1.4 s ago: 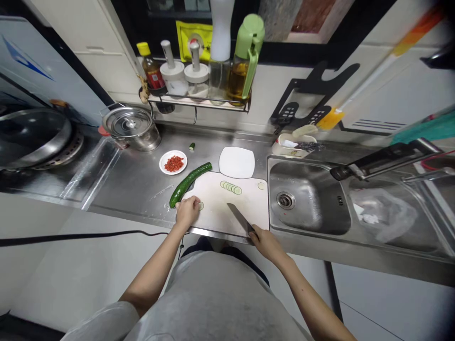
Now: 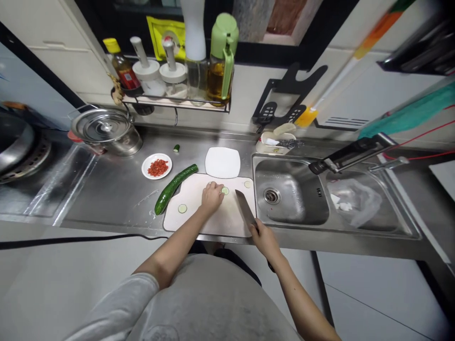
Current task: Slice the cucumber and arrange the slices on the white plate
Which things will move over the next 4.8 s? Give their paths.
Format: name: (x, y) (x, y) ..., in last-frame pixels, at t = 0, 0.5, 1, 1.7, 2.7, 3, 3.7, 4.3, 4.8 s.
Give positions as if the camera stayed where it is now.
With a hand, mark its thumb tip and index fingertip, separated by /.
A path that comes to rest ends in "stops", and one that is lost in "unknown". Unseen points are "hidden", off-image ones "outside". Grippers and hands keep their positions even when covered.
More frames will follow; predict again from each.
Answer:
kitchen knife: (245, 210) (248, 212) (225, 215) (215, 217) (216, 218) (216, 219) (223, 224) stops
thin cucumber slice: (225, 190) (226, 192) (204, 205) (203, 204) (204, 204) (204, 204) (204, 205) (184, 209) (184, 208)
left hand: (222, 193)/(223, 187) (223, 191)/(227, 190) (199, 202)/(203, 200) (199, 204)/(201, 200) (199, 204)/(201, 200) (199, 204)/(201, 200) (201, 204)/(202, 203) (180, 207)/(182, 206) (180, 206)/(182, 205)
right hand: (251, 225)/(250, 224) (254, 225)/(252, 225) (233, 226)/(232, 222) (223, 226)/(223, 224) (227, 228)/(221, 223) (227, 230)/(222, 224) (236, 238)/(233, 234) stops

